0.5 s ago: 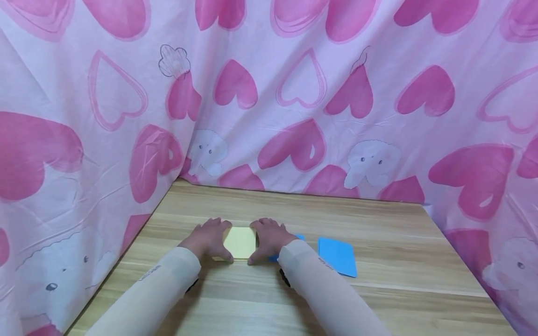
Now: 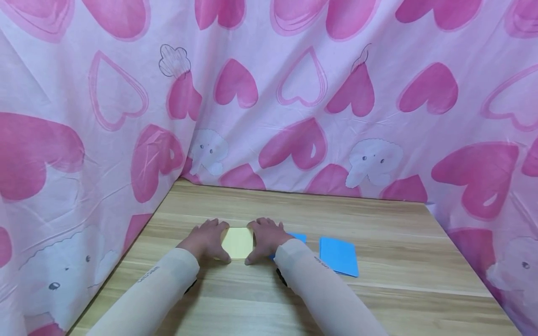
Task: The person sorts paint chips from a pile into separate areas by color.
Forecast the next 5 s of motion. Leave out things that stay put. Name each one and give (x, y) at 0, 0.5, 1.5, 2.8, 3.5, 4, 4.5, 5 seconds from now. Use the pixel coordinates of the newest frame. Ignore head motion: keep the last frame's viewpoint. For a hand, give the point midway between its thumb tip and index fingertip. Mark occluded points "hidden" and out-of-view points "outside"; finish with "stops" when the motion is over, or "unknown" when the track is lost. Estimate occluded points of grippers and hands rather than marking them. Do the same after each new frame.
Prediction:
blue square paint chip: (292, 243) (292, 243) (292, 243) (297, 243) (303, 242) (307, 244) (312, 244) (317, 245)
left hand: (228, 245) (231, 244) (262, 240) (280, 246) (282, 245) (290, 246) (296, 247) (302, 247)
right hand: (246, 245) (247, 246) (280, 244) (300, 249) (304, 247) (312, 249) (318, 250) (324, 252)

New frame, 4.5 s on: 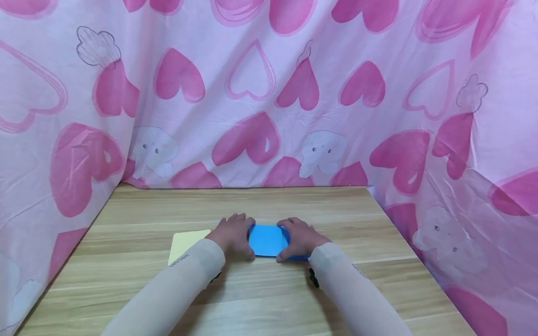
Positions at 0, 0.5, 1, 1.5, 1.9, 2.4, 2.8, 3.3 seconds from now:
blue square paint chip: (266, 240) (273, 240) (279, 240) (285, 242) (289, 242) (294, 242) stops
left hand: (256, 242) (262, 241) (267, 241) (273, 241) (277, 242) (283, 243) (286, 244) (287, 244)
right hand: (277, 242) (283, 242) (288, 243) (294, 243) (298, 244) (304, 245) stops

